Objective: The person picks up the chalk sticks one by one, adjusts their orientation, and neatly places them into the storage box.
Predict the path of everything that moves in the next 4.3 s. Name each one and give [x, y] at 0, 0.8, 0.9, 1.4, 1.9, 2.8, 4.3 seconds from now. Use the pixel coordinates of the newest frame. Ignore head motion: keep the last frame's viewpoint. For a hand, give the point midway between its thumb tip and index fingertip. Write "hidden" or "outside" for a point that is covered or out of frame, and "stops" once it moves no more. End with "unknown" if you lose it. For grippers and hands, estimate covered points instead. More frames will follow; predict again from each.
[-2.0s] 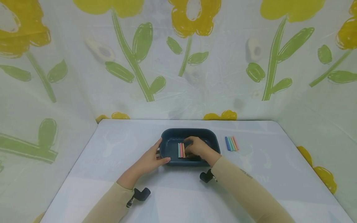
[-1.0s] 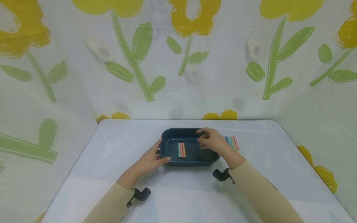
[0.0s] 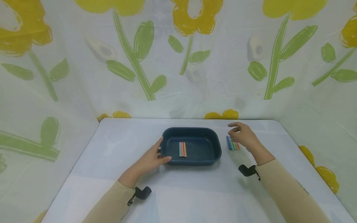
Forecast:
pink chalk stick: [238, 146] [238, 146] [238, 146] [238, 146] [237, 143] [241, 142] [229, 135]
right hand: [228, 129] [239, 136] [239, 136] [238, 139] [236, 141] [240, 139] [226, 131]

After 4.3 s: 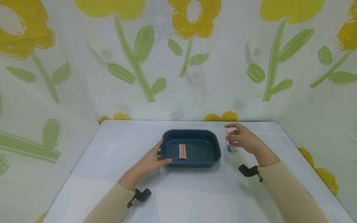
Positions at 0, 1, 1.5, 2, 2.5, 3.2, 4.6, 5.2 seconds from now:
pink chalk stick: [227, 136] [200, 136] [191, 141] [190, 148] [189, 151] stops
right hand: [225, 132] [198, 132] [190, 137] [187, 145] [186, 149] [186, 149] [204, 132] [225, 129]

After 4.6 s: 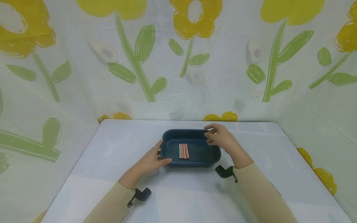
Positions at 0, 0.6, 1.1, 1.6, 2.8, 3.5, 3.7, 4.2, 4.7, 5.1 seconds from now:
pale orange chalk stick: [234, 145] [234, 145] [234, 145] [234, 145] [234, 145] [238, 145] [238, 144] [238, 142] [232, 139] [221, 137]
right hand: [204, 132] [224, 129] [233, 132] [234, 138] [233, 142] [236, 142] [236, 141] [236, 137] [230, 134] [218, 132]

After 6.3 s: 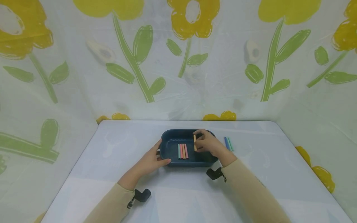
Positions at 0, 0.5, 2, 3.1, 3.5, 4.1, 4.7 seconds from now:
pale orange chalk stick: [195, 142] [192, 147] [189, 151] stops
right hand: [193, 139] [189, 144] [188, 147] [201, 139] [210, 136] [223, 135] [230, 136]

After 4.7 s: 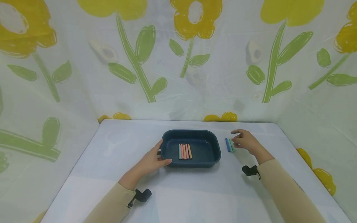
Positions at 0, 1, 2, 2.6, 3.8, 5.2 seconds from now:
mint green chalk stick: [232, 145] [231, 145] [233, 145] [234, 144] [217, 136] [196, 146]
right hand: [231, 137] [231, 142] [232, 143] [233, 140] [216, 133] [194, 143]

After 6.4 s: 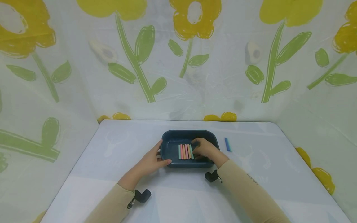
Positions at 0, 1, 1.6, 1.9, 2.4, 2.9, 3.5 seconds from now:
right hand: [191, 148] [200, 139] [215, 134] [221, 134] [229, 136] [230, 140] [229, 143]

